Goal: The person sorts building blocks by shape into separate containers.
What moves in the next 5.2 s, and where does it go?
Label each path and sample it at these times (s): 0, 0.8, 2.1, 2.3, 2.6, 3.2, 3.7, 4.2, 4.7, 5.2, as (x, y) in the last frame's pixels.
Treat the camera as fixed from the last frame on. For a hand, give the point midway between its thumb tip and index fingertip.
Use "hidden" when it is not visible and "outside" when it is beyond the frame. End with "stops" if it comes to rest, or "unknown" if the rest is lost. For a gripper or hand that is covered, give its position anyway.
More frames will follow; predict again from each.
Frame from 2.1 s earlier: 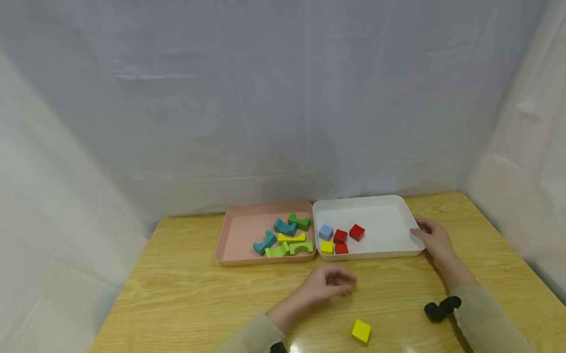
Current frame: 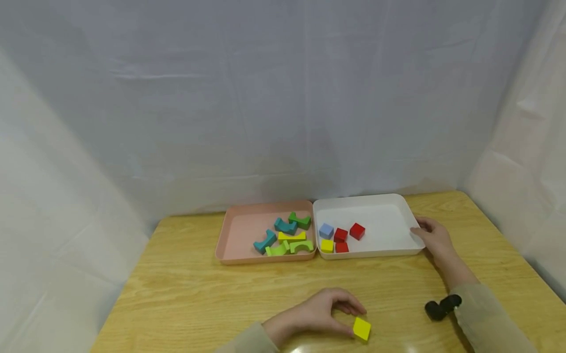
yellow cube block: (362, 329) (362, 328) (361, 325) (360, 324) (360, 320) (359, 311) (359, 300) (359, 285) (356, 270) (355, 258)
left hand: (351, 316) (351, 318) (350, 313) (350, 312) (348, 308) (348, 299) (348, 288) (347, 273) (344, 259) (343, 248)

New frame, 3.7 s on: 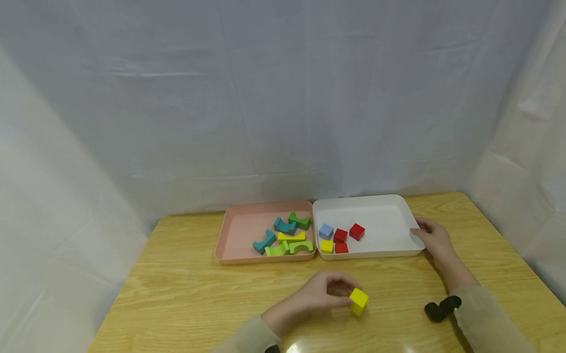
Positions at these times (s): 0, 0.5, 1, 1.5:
yellow cube block: (358, 301) (359, 285) (356, 270) (354, 258)
left hand: (347, 289) (347, 274) (344, 260) (343, 249)

